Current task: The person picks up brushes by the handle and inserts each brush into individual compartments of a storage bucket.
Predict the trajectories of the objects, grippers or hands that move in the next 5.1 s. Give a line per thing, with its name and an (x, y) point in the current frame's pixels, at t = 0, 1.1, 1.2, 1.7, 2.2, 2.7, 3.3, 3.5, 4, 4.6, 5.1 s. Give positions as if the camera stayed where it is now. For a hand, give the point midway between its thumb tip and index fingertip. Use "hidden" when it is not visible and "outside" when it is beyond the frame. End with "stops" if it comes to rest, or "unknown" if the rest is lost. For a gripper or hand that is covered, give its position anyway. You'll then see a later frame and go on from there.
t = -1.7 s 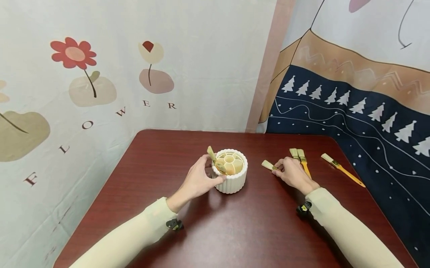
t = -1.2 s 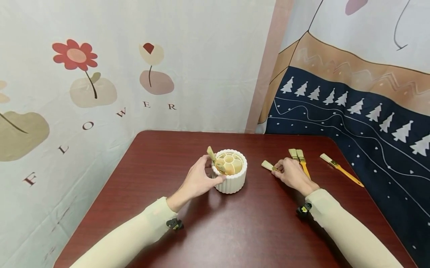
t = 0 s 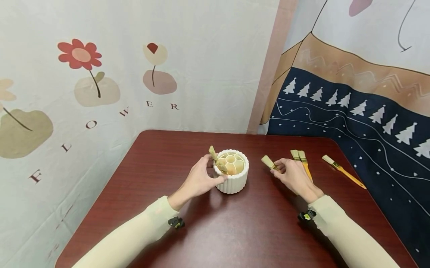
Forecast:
yellow-handled paintbrush: (275, 168) (272, 172) (271, 172) (267, 173) (265, 169) (258, 164) (253, 159) (252, 157) (248, 155) (243, 159) (242, 165)
right hand: (268, 168) (263, 171) (263, 170) (259, 170) (257, 167) (252, 163) (248, 157) (246, 156) (243, 154) (238, 157) (237, 166)

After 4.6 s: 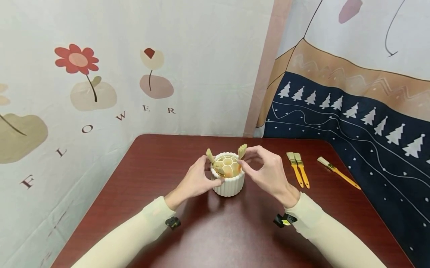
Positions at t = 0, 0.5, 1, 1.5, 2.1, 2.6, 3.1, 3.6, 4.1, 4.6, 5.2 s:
yellow-handled paintbrush: (240, 160) (239, 166) (239, 169) (238, 169) (235, 168) (230, 169) stops
right hand: (236, 159) (235, 168) (234, 173) (233, 175) (234, 174) (239, 171) (248, 170) (260, 167) (270, 163) (282, 162) (287, 166)

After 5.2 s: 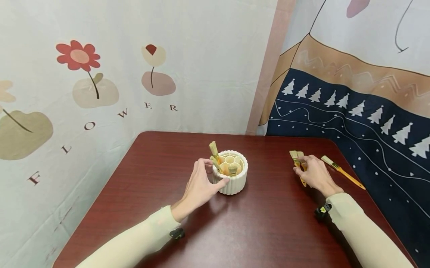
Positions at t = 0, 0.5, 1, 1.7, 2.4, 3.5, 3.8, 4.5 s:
yellow-handled paintbrush: (298, 166) (296, 166) (293, 165) (289, 167) (286, 164) (283, 168) (282, 169) (281, 172)
right hand: (290, 165) (287, 167) (284, 168) (281, 172) (279, 165) (274, 168) stops

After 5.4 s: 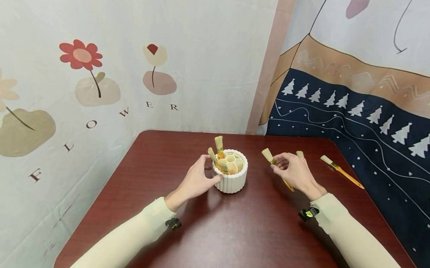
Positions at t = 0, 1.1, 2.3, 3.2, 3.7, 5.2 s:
yellow-handled paintbrush: (277, 167) (266, 164) (256, 160) (249, 155) (246, 155) (242, 168)
right hand: (268, 164) (259, 162) (252, 159) (244, 155) (241, 155) (235, 172)

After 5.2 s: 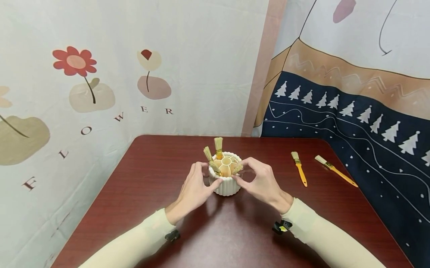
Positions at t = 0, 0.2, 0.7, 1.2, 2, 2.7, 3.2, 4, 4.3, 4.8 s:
yellow-handled paintbrush: (236, 168) (236, 168) (235, 169) (232, 168) (232, 168) (219, 169) stops
right hand: (230, 174) (229, 174) (229, 174) (231, 174) (235, 172) (243, 171) (253, 168) (265, 166) (268, 165) (275, 164)

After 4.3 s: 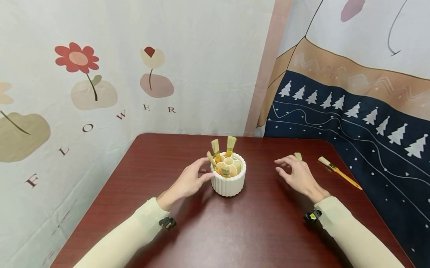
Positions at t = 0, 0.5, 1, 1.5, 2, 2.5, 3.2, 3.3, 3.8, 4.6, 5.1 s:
yellow-handled paintbrush: (299, 158) (299, 158) (299, 158) (302, 168) (304, 170) (302, 170) (297, 170) (297, 170) (294, 171) stops
right hand: (271, 166) (279, 165) (284, 164) (292, 165) (294, 166) (291, 167) (290, 168) (290, 167) (289, 168) (286, 167) (286, 169)

